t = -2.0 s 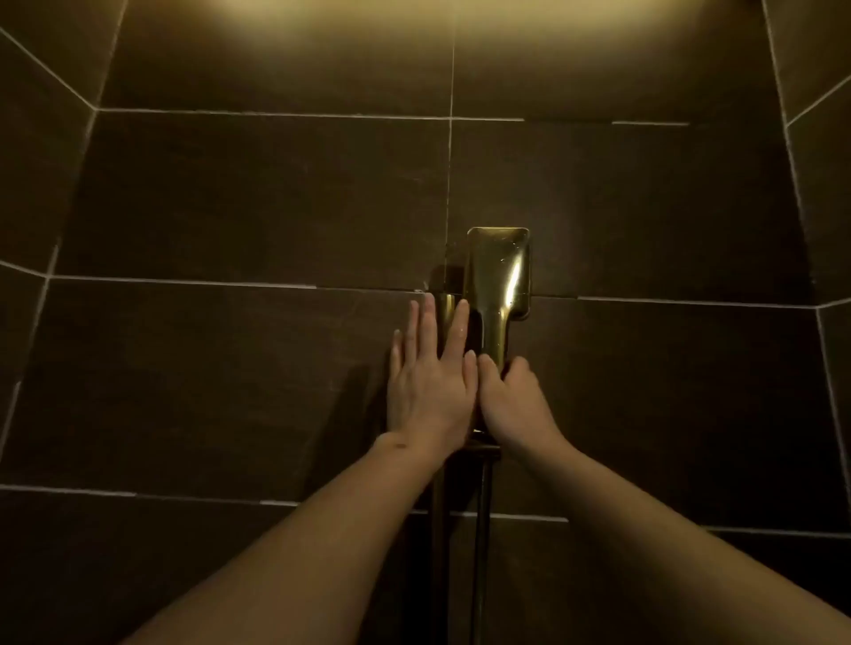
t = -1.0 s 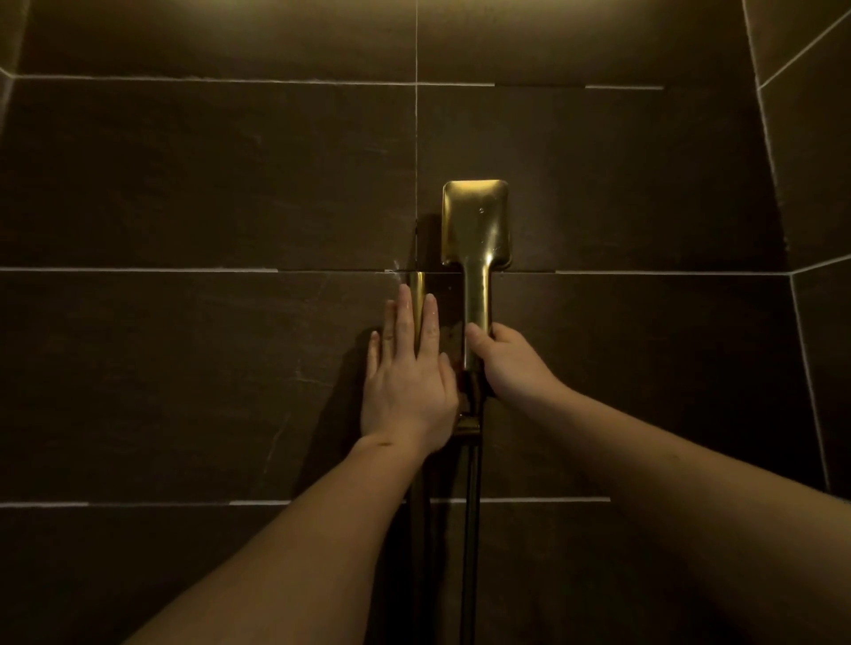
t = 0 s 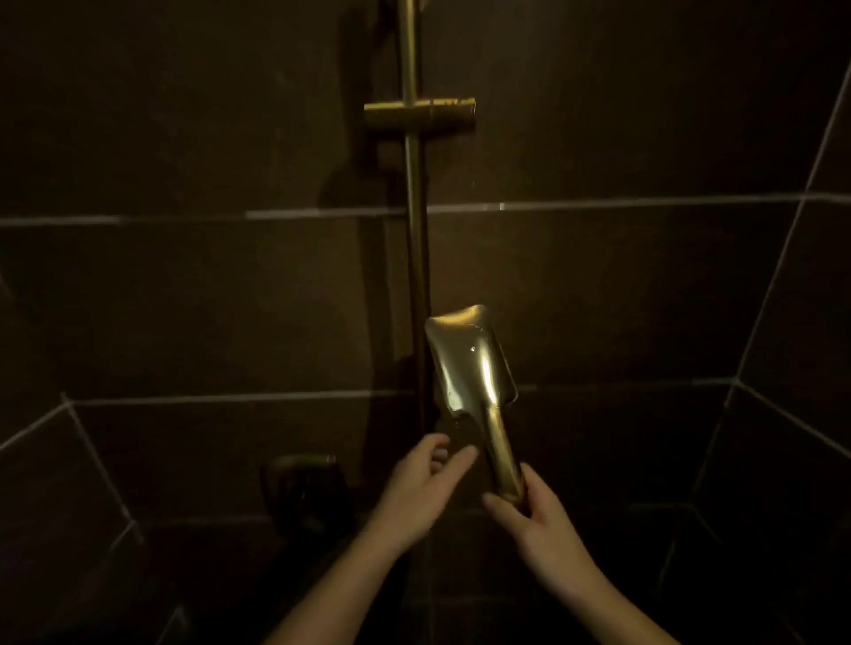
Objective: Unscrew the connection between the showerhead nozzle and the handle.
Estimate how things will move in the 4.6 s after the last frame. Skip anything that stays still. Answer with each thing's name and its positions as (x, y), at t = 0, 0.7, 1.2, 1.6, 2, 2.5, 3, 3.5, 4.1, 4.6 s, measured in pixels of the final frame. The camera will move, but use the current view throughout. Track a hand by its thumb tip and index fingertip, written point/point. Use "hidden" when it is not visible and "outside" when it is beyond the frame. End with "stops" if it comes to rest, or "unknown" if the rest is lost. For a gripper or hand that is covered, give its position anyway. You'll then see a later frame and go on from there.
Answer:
gold handheld showerhead: (481, 392) (363, 601) (354, 582) (391, 559) (393, 564) (386, 590) (404, 537) (420, 527) (382, 551) (423, 545)
left hand: (475, 451)/(458, 439) (426, 594)/outside (419, 575)/(415, 611) (451, 568)/(443, 623) (457, 572)/(447, 625) (448, 603)/(442, 605) (456, 575)/(434, 615) (456, 575)/(456, 585) (456, 561)/(443, 607) (500, 577)/(479, 637)
right hand: (481, 492)/(476, 469) outside outside outside outside outside outside outside outside outside

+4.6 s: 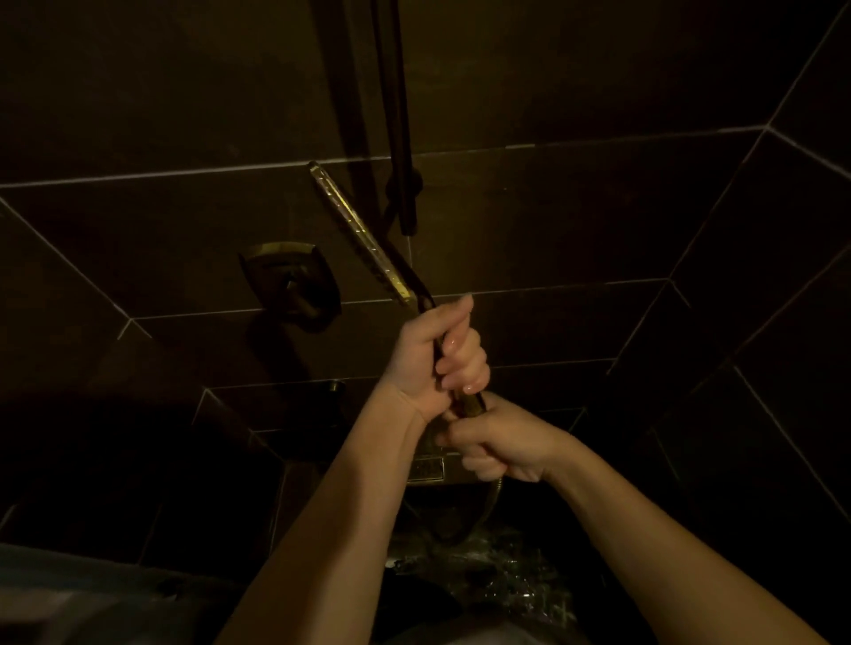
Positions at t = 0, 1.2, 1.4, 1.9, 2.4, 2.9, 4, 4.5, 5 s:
gold handheld showerhead: (400, 275) (386, 225) (397, 215) (351, 265) (386, 206) (379, 224) (363, 223) (344, 242) (380, 212)
flexible metal shower hose: (488, 508) (494, 473) (495, 466) (495, 469) (495, 472) (512, 457) hidden (505, 463) (501, 483)
left hand: (480, 299)/(457, 348) (450, 274)/(436, 297) (455, 270)/(447, 282) (436, 261)/(430, 307) (495, 247)/(498, 294) (480, 234)/(470, 290) (439, 224)/(485, 202) (433, 233)/(441, 261) (485, 222)/(503, 234)
right hand: (441, 443)/(458, 433) (437, 383)/(445, 398) (431, 401)/(459, 403) (454, 389)/(450, 399) (446, 400)/(469, 404) (472, 369)/(470, 378) (436, 405)/(455, 404) (463, 374)/(452, 381) (451, 406)/(484, 387)

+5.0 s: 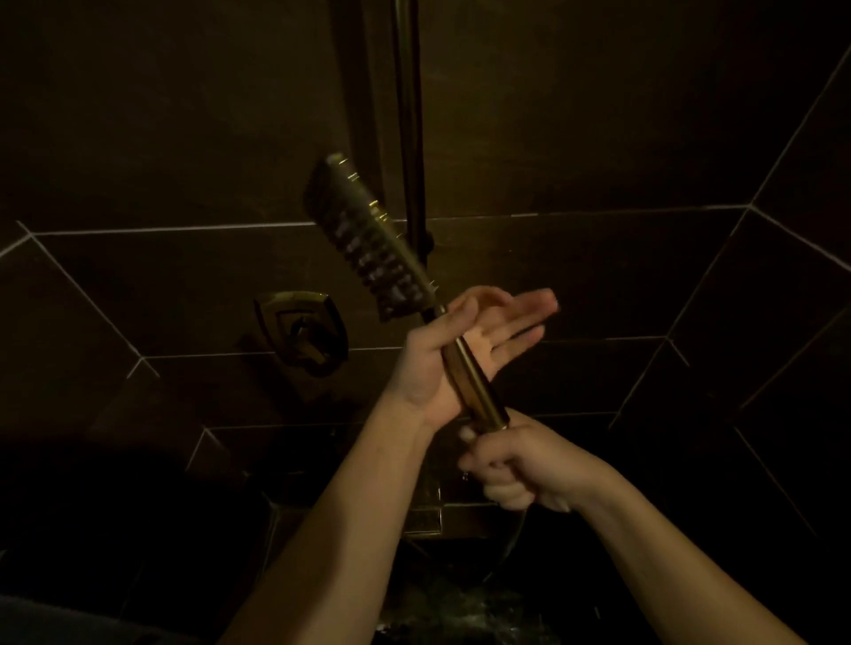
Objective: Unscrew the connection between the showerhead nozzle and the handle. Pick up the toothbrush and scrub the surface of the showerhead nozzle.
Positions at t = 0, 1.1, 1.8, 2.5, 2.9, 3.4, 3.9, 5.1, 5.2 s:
gold handheld showerhead: (402, 283) (417, 273) (387, 296) (417, 303) (452, 292) (432, 298) (398, 304) (356, 239) (356, 226)
flexible metal shower hose: (509, 548) hidden (507, 532) hidden hidden (563, 511) (576, 505) (508, 435) (508, 408)
left hand: (496, 297)/(512, 307) (474, 276)/(478, 316) (467, 308)/(502, 316) (468, 313)/(462, 348) (486, 330)/(487, 340) (441, 307)/(431, 336) (422, 320)/(415, 344) (405, 253)/(402, 289) (408, 248)/(407, 276)
right hand: (460, 466)/(493, 448) (466, 414)/(464, 421) (449, 469)/(484, 448) (455, 452)/(458, 453) (454, 449)/(456, 448) (486, 437)/(484, 429) (508, 436)/(505, 435) (494, 320)/(494, 292) (501, 300)/(499, 278)

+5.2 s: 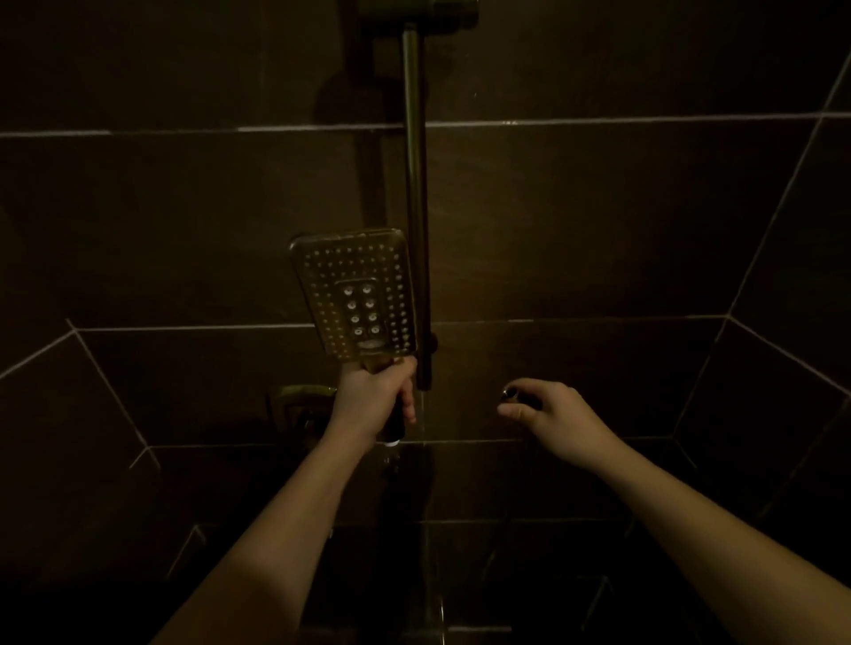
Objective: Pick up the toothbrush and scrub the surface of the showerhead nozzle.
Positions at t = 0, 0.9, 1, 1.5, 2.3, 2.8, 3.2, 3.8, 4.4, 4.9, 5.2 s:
gold handheld showerhead: (368, 339) outside outside outside outside outside outside (486, 279) outside outside outside
flexible metal shower hose: (509, 519) (503, 219) (494, 207) (464, 182) (456, 197) (453, 202) (453, 213) (448, 236) stops
left hand: (413, 357)/(412, 384) (401, 73)/(399, 89) (395, 27)/(397, 50) outside/(439, 6) (441, 12)/(429, 30) (441, 11)/(429, 28) (451, 26)/(445, 41) (531, 329)/(512, 359) outside outside outside
right hand: (499, 404)/(498, 382) outside outside outside outside outside outside (591, 318)/(612, 268) outside unknown

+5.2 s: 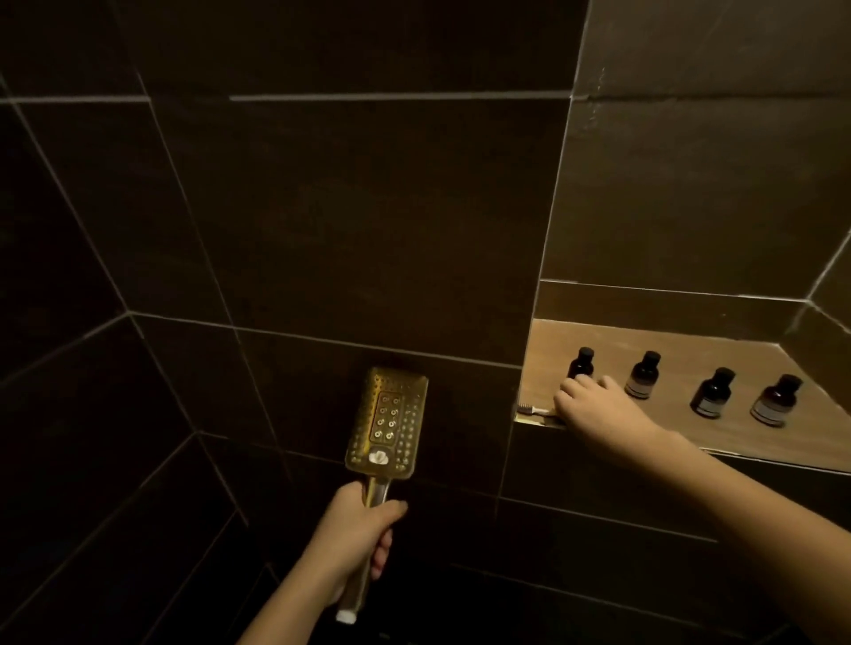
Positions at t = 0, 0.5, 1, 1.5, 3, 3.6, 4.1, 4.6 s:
gold handheld showerhead: (380, 453) (250, 536) outside outside outside outside outside outside
white toothbrush: (553, 414) (314, 492) outside outside outside outside outside outside
left hand: (400, 508)/(387, 508) (276, 602)/(263, 581) outside outside outside outside outside outside
right hand: (564, 420)/(547, 393) (336, 513)/(308, 500) outside outside outside outside outside outside

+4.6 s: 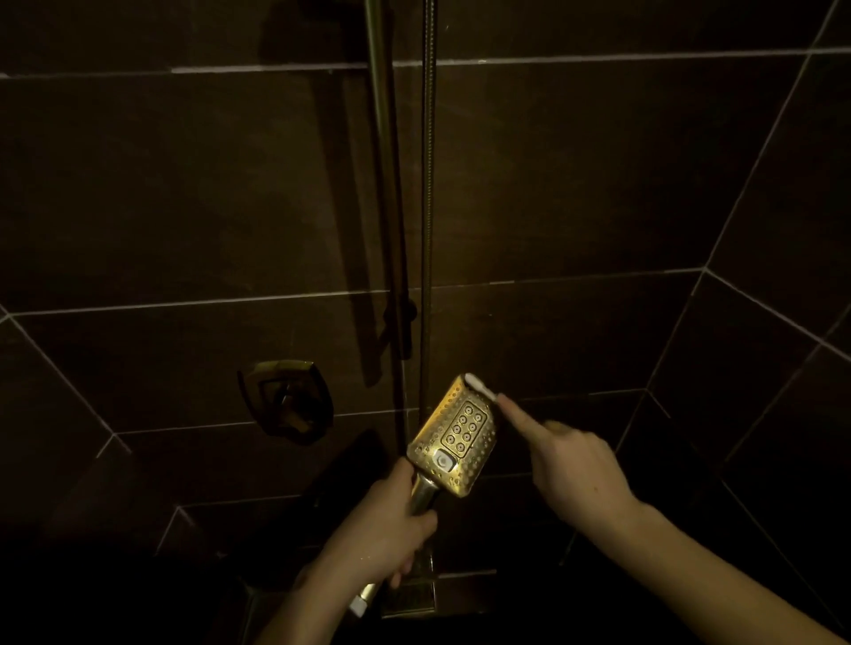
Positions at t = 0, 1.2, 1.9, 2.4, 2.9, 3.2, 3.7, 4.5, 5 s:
gold handheld showerhead: (447, 457) (449, 459) (451, 461) (455, 453) (455, 446) (445, 429) (428, 423) (422, 431) (421, 437)
white toothbrush: (497, 399) (504, 386) (471, 446) (509, 397) (465, 477) (472, 458) (496, 427) (497, 389) (468, 460)
left hand: (436, 515)/(431, 448) (437, 510)/(432, 434) (443, 514)/(431, 435) (448, 507)/(440, 432) (457, 502)/(427, 407) (459, 490)/(405, 398) (447, 481)/(398, 397) (434, 495)/(393, 398) (432, 502)/(390, 403)
right hand: (529, 439)/(505, 377) (535, 429)/(512, 368) (523, 510)/(475, 423) (559, 466)/(519, 386) (525, 566)/(474, 457) (520, 551)/(483, 447) (524, 482)/(518, 414) (536, 441)/(508, 367) (533, 514)/(476, 438)

